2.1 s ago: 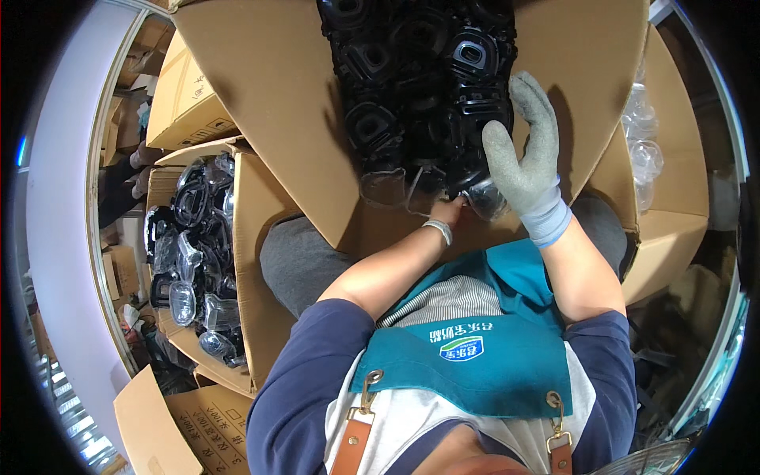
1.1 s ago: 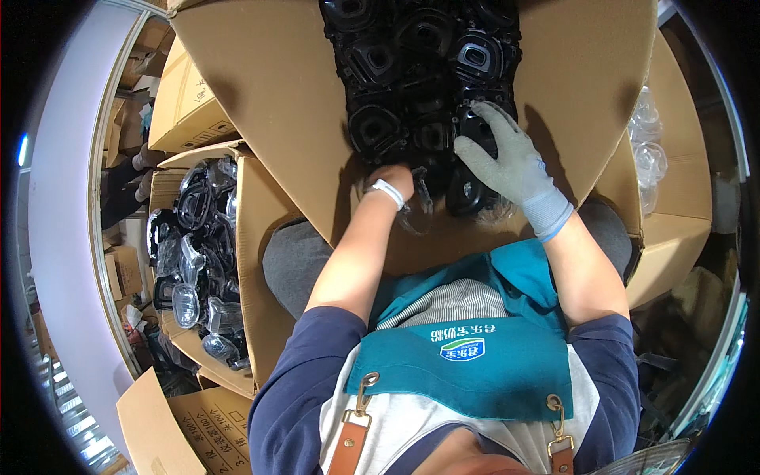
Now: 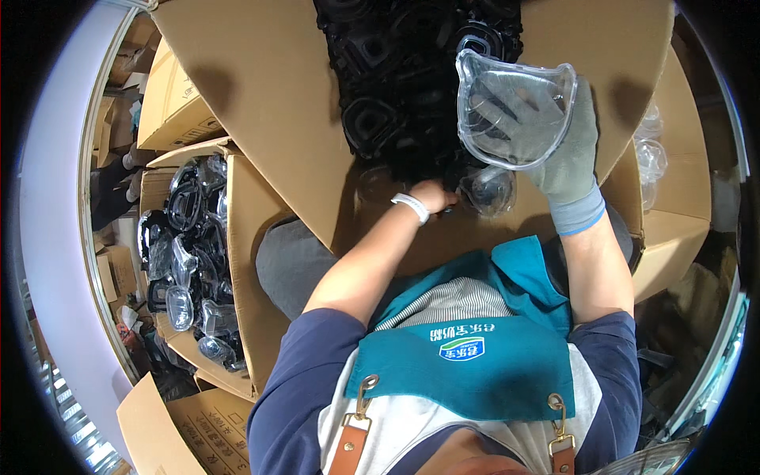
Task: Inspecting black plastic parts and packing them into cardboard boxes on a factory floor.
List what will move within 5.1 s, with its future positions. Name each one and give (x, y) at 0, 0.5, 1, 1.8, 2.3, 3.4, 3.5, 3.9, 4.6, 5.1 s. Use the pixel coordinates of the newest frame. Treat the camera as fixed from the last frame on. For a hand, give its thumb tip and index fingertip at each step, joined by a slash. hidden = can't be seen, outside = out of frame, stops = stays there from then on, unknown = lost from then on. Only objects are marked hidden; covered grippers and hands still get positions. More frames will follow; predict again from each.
clear plastic lamp cover: (514, 113) (511, 114) (481, 149) (471, 156) (449, 166) (453, 165) (456, 162) (466, 179) (445, 178) (436, 168)
black plastic lamp housing: (444, 196) (389, 140) (434, 119) (449, 159) (446, 170) (453, 161) (455, 166) (464, 179) (445, 178) (438, 175)
left hand: (455, 199)/(442, 189) (335, 150)/(338, 124) (458, 193)/(408, 103) (458, 218)/(439, 108) (432, 195)/(431, 106) (422, 177)/(416, 146) (427, 168)/(423, 138) (474, 204)/(459, 162) (448, 207)/(436, 168) (433, 192)/(422, 160)
right hand: (584, 83)/(516, 61) (578, 86)/(495, 72) (506, 123)/(458, 96) (464, 234)/(483, 112) (481, 150)/(470, 95) (523, 138)/(504, 126) (519, 132)/(506, 122) (465, 170)/(470, 160) (485, 173)/(494, 194) (469, 221)/(471, 174)

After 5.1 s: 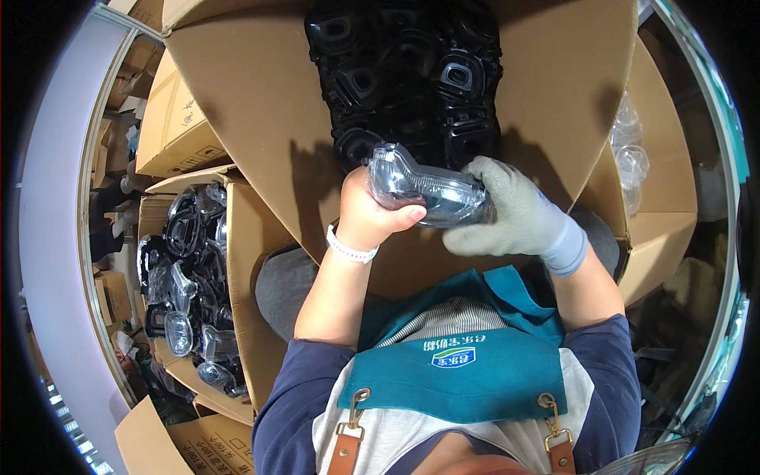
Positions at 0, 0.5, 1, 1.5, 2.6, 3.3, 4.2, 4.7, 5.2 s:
clear plastic lamp cover: (425, 191) (417, 184) (128, 293) (177, 307) (177, 307) (177, 307) hidden hidden hidden
black plastic lamp housing: (427, 197) (416, 194) (132, 298) (176, 306) stops
clear plastic lamp cover: hidden (484, 216) (465, 201) (467, 199) (556, 132) (533, 99) (422, 187) stops
black plastic lamp housing: hidden hidden (361, 146) (361, 146) (361, 146) (375, 177) (330, 206) (311, 215) (315, 213)
left hand: (424, 213)/(412, 184) (398, 194)/(402, 174) (141, 285)/(136, 294) (369, 228)/(366, 214) (378, 160)/(370, 152) (396, 186)/(376, 177) (396, 219)/(372, 142) (407, 226)/(378, 151) (420, 227)/(388, 154)
right hand: (458, 236)/(458, 195) (482, 172)/(478, 132) (454, 218)/(469, 181) (458, 218)/(462, 177) (608, 106)/(523, 70) (592, 95)/(538, 69) (424, 214)/(436, 148) (431, 230)/(437, 148) (428, 230)/(438, 150)

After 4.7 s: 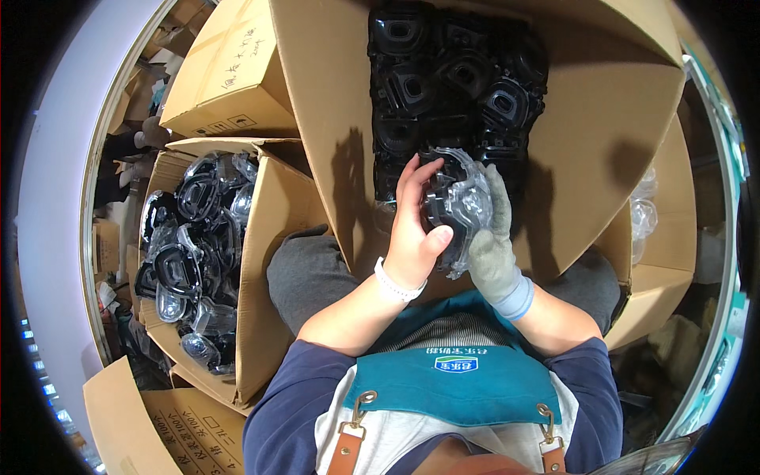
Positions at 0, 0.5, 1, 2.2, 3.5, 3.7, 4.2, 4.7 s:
clear plastic lamp cover: (467, 204) (469, 204) (456, 205) (449, 218) (498, 199) (496, 198) (476, 216) (444, 222)
black plastic lamp housing: (445, 204) (447, 204) (447, 208) (468, 209) (487, 203) (487, 202) (487, 208) (515, 196)
left hand: (457, 235)/(432, 160) (466, 239)/(441, 164) (460, 224)/(443, 167) (401, 216)/(412, 180) (465, 245)/(462, 227) (487, 253)/(462, 227) (464, 250)/(451, 209) (453, 260)/(426, 209)
right hand: (474, 243)/(487, 169) (470, 243)/(489, 172) (470, 229)/(487, 175) (516, 194)/(497, 201) (539, 158)/(514, 149) (538, 162)/(515, 154) (449, 229)/(474, 201) (505, 195)/(495, 181)

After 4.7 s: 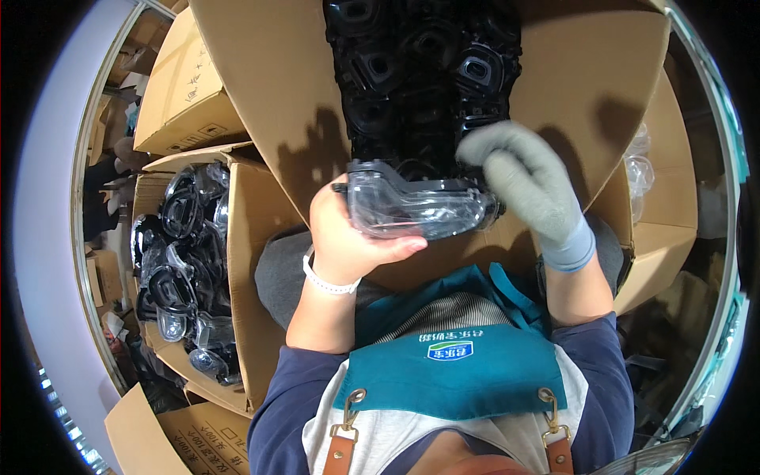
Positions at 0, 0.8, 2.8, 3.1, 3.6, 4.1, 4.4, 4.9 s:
black plastic lamp housing: (418, 199) (415, 225) hidden hidden hidden hidden hidden hidden
clear plastic lamp cover: hidden hidden (568, 127) (568, 124) (504, 136) (465, 182) (446, 194) (444, 188)
black plastic lamp housing: (412, 181) (412, 181) (420, 184) (426, 224) (431, 185) (435, 193) (413, 208) (417, 200)
left hand: (432, 246)/(398, 194) (413, 261)/(387, 194) (426, 175)/(420, 146) (427, 212)/(425, 196) (382, 155)/(391, 137) (472, 251)/(409, 138) (432, 236)/(413, 147) (451, 254)/(412, 149)
right hand: (482, 168)/(470, 154) (436, 262)/(463, 226) (606, 114)/(542, 76) (616, 118)/(562, 82) (529, 117)/(489, 97) (475, 212)/(458, 142) (435, 257)/(484, 145) (430, 262)/(462, 146)

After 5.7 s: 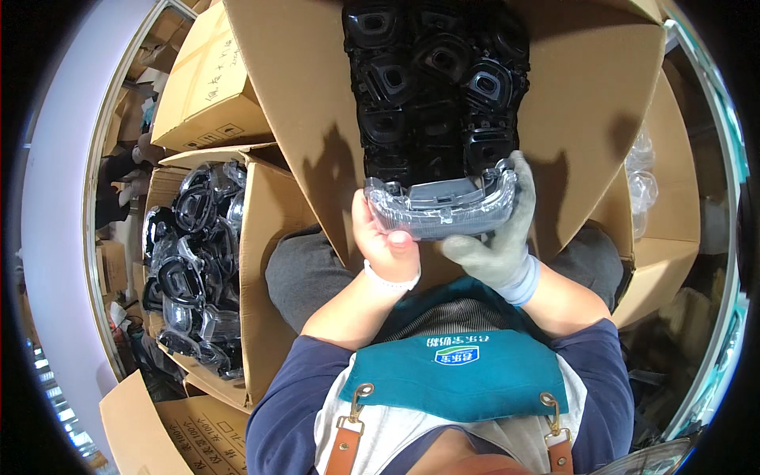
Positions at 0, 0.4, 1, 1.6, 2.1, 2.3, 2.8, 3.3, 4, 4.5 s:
clear plastic lamp cover: (441, 210) (433, 210) (461, 196) (441, 229) (436, 220) (433, 200) (123, 289) (194, 320) (201, 196) (229, 177)
black plastic lamp housing: (441, 199) (433, 201) (458, 192) (439, 229) (436, 227) (432, 210) (128, 296) (196, 323) (202, 198) (230, 179)
clear plastic lamp cover: (384, 207) (384, 207) (384, 207) (384, 207) (384, 207) (384, 207) (384, 207) (399, 206) (394, 219) (465, 177)
left hand: (397, 247)/(387, 184) (387, 243)/(385, 189) (445, 204)/(413, 146) (449, 259)/(430, 225) (434, 254)/(424, 209) (426, 229)/(424, 195) (145, 288)/(137, 294) (217, 337)/(197, 334) (223, 192)/(198, 193) (217, 299)/(192, 292)
right hand: (437, 254)/(514, 159) (497, 171)/(475, 155) (494, 169)/(489, 184) (481, 219)/(481, 221) (463, 260)/(482, 223) (457, 229)/(470, 180) (465, 222)/(489, 189) (432, 251)/(420, 233) (407, 222)/(405, 222) (544, 163)/(509, 146)

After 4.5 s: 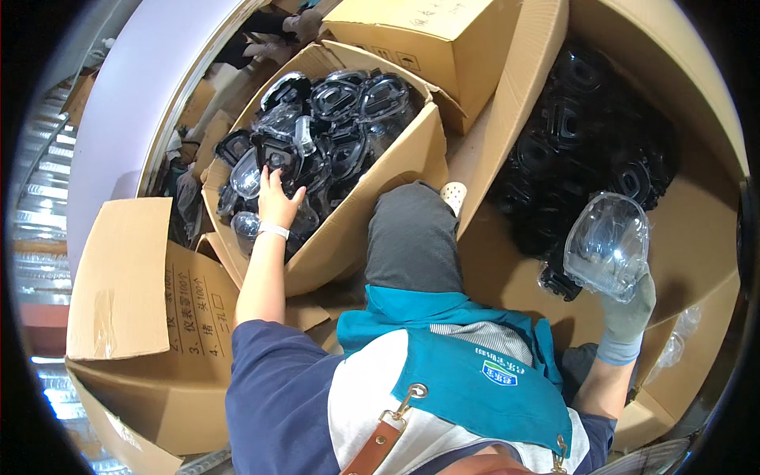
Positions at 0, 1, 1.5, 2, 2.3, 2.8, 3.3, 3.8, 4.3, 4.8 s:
black plastic lamp housing: (277, 156) (394, 210) hidden hidden hidden hidden hidden hidden hidden hidden
clear plastic lamp cover: (607, 246) (639, 250) (648, 278) (650, 287) (630, 268) (607, 265) (628, 276) (612, 269) (604, 270) (582, 249)
black plastic lamp housing: hidden hidden hidden hidden (497, 193) (507, 190) (622, 270) (591, 268) (595, 267) (577, 250)
left hand: (297, 189)/(278, 167) (603, 284)/(603, 270) (556, 239)/(550, 242) (533, 252)/(520, 234) (510, 220)/(498, 219) (516, 210)/(512, 190) (573, 265)/(589, 245) (594, 267)/(606, 237) (603, 289)/(611, 227) (587, 227)/(603, 209)
right hand: (643, 274)/(627, 244) (692, 295)/(652, 222) (694, 289)/(680, 238) (677, 291)/(672, 260) (657, 263)/(658, 241) (641, 252)/(625, 238) (632, 264)/(627, 234) (617, 284)/(634, 244) (577, 284)/(625, 255) (610, 252)/(605, 227)

